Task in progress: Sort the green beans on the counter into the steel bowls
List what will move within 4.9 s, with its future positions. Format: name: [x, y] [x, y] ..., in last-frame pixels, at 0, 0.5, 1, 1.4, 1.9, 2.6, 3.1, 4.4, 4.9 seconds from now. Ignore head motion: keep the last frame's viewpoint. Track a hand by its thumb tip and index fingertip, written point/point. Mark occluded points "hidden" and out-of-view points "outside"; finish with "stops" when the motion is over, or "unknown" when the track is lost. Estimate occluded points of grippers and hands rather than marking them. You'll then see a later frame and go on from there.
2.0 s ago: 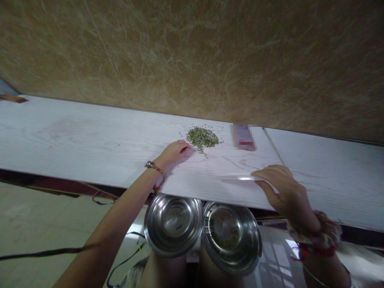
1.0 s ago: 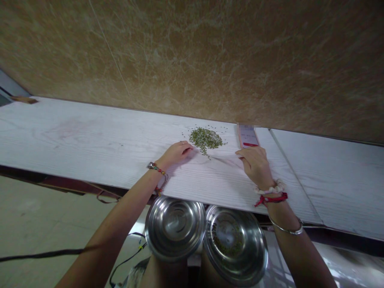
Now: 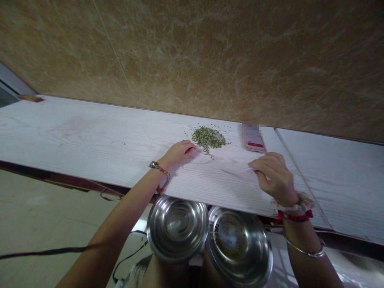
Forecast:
translucent plastic scraper: [236, 167] [230, 166] [229, 162] [230, 162] [227, 161] stops
right hand: [257, 167]/[247, 169] [249, 168]/[241, 170] [246, 164]/[237, 166] [248, 163]/[239, 164] [244, 163]/[237, 164] [246, 161]/[238, 161] [245, 160]/[238, 160] [246, 162]/[238, 163] [245, 160]/[236, 160]

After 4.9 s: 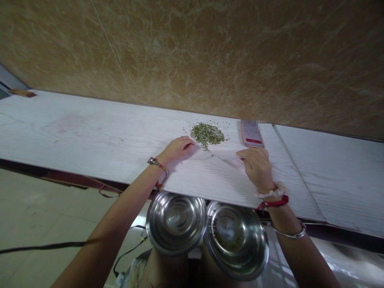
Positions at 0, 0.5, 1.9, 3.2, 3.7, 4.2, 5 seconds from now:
translucent plastic scraper: [226, 154] [229, 155] [227, 162] [242, 205] [239, 165] [228, 149] [228, 150]
right hand: [243, 156]/[234, 156] [247, 157]/[239, 157] [243, 162]/[236, 164] [266, 208]/[257, 209] [257, 168]/[249, 166] [246, 151]/[235, 146] [244, 152]/[236, 151]

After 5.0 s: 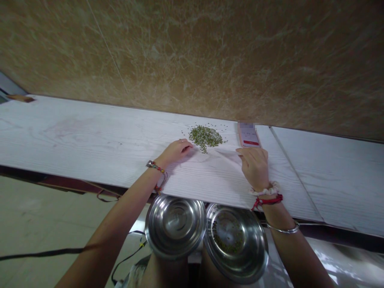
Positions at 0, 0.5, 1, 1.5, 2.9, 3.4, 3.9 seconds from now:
translucent plastic scraper: [226, 152] [223, 153] [220, 157] stops
right hand: [242, 154]/[234, 153] [240, 156]/[231, 155] [234, 157]/[227, 157] stops

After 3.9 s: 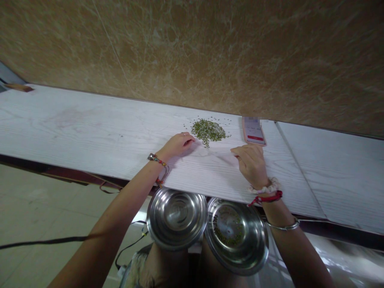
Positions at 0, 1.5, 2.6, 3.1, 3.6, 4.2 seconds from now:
translucent plastic scraper: [221, 151] [212, 153] [221, 160] [194, 182] [196, 183] [238, 135]
left hand: [191, 141]/[195, 143] [180, 137]/[183, 135] [181, 147]/[184, 140] stops
right hand: [236, 152]/[229, 153] [225, 156]/[218, 153] [234, 170]/[228, 165] [209, 191]/[200, 187] [214, 191]/[205, 185] [255, 138]/[247, 136]

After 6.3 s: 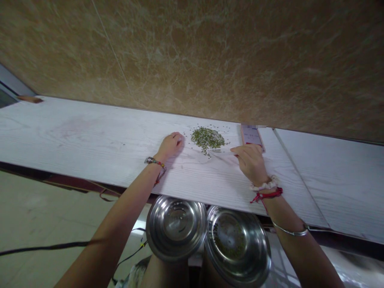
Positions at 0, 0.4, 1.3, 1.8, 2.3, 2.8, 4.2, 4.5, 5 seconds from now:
translucent plastic scraper: [222, 152] [220, 155] [222, 157] [223, 158] [223, 158] [222, 157] [225, 165] [228, 171] [238, 193]
small cluster of green beans: [209, 156] [209, 158] [208, 160] [210, 161] [209, 161] [209, 161] [212, 170] [217, 177] hidden
left hand: [180, 142]/[183, 139] [180, 142]/[182, 138] [180, 142]/[182, 138] [180, 142]/[182, 138] [180, 142]/[182, 138] [180, 142]/[183, 138] [180, 141]/[184, 138] [197, 156]/[202, 148] [200, 171]/[209, 162]
right hand: [236, 153]/[229, 153] [234, 155]/[228, 156] [238, 157]/[230, 158] [240, 158]/[231, 158] [239, 157]/[231, 158] [239, 157]/[230, 158] [238, 160]/[232, 163] [243, 167]/[236, 169] [257, 191]/[249, 194]

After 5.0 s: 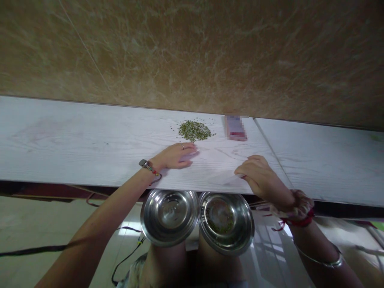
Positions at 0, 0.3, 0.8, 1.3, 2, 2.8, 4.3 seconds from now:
translucent plastic scraper: [225, 178] [231, 190] [232, 178] [205, 139] [201, 141] [203, 144] [208, 146]
left hand: [190, 163]/[197, 154] [190, 163]/[197, 154] [188, 152]/[192, 145] [170, 139]/[175, 133] [169, 141]/[169, 135] stops
right hand: [240, 173]/[234, 177] [251, 185]/[244, 191] [249, 175]/[243, 178] [216, 135]/[211, 135] [213, 139]/[207, 139] [216, 141]/[210, 142] [221, 142]/[214, 143]

